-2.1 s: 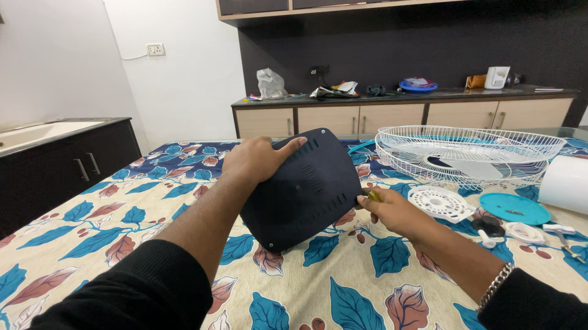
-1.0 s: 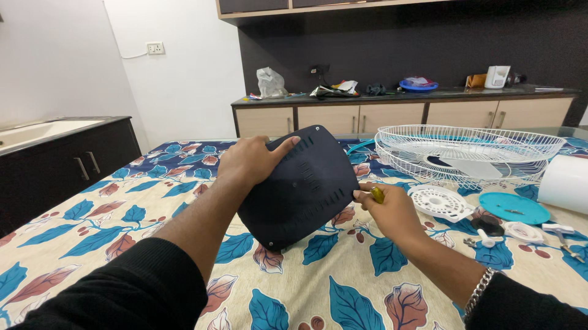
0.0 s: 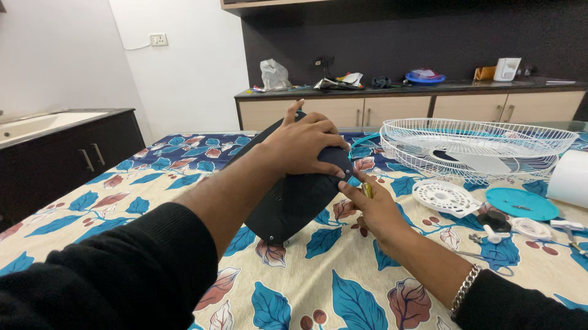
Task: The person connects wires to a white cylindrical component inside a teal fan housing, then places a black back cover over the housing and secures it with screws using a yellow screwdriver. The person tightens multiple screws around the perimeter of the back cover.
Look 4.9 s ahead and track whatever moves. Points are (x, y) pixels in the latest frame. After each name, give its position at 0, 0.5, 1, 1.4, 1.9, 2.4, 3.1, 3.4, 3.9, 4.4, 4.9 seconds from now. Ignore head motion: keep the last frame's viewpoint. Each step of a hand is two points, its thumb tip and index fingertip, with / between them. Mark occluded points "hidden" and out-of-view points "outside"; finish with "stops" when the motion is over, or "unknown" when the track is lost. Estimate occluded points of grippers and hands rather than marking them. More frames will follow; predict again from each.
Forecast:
yellow screwdriver: (367, 190) (372, 191) (392, 197) (385, 215) (381, 212) (371, 202) (368, 188) (364, 200) hidden hidden hidden
left hand: (339, 182)/(347, 150) (340, 186)/(345, 161) (343, 191)/(351, 168) (345, 193)/(352, 168) (346, 195)/(350, 170) (348, 194)/(351, 171) (346, 199)/(351, 172) (344, 196)/(351, 174) (344, 198)/(351, 175) (344, 202)/(350, 177) (343, 204)/(349, 178)
right hand: (343, 187)/(354, 173) (356, 191)/(348, 182) (377, 199)/(380, 192) (368, 211)/(377, 204) (364, 212)/(370, 197) (353, 205)/(358, 188) (366, 199)/(366, 168) (356, 220)/(345, 198) (347, 219)/(340, 192) (365, 212)/(353, 191) (373, 218)/(355, 196)

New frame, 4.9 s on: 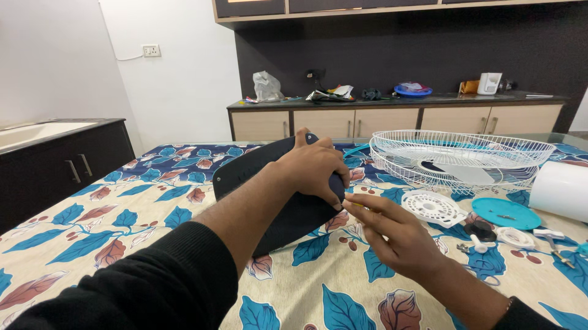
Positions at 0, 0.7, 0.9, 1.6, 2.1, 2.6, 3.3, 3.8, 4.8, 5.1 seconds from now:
fan housing with black cover: (286, 201) (285, 202) (285, 197) (295, 198) (303, 197) stops
yellow screwdriver: hidden (350, 211) (352, 214) (371, 229) (372, 225) (377, 224) (372, 218) (367, 217) (367, 216) (386, 228)
left hand: (337, 213)/(343, 188) (335, 212)/(342, 190) (330, 201)/(347, 176) (309, 173)/(278, 159) (321, 173)/(287, 161) (323, 172)/(289, 162) (317, 170)/(285, 158) (323, 171)/(288, 164) (321, 172)/(287, 161) (319, 170)/(286, 157)
right hand: (366, 228)/(349, 206) (353, 230)/(340, 212) (352, 233)/(341, 219) (380, 247)/(373, 229) (378, 229)/(374, 234) (380, 230)/(386, 229) (374, 229)/(370, 217) (374, 225)/(378, 221) (376, 223)/(377, 215) (372, 217)/(363, 223)

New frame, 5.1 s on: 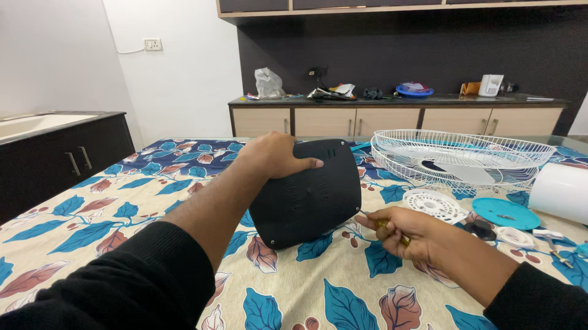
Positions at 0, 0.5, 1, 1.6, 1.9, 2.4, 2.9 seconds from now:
yellow screwdriver: (385, 226) (365, 214) (367, 216) (369, 221) (364, 217) (383, 226) (369, 216)
right hand: (372, 215)/(363, 221) (381, 228)/(363, 212) (374, 220)/(375, 220) (371, 220)/(364, 228) (376, 226)/(373, 216) (370, 216)/(378, 222) (374, 221)/(366, 213)

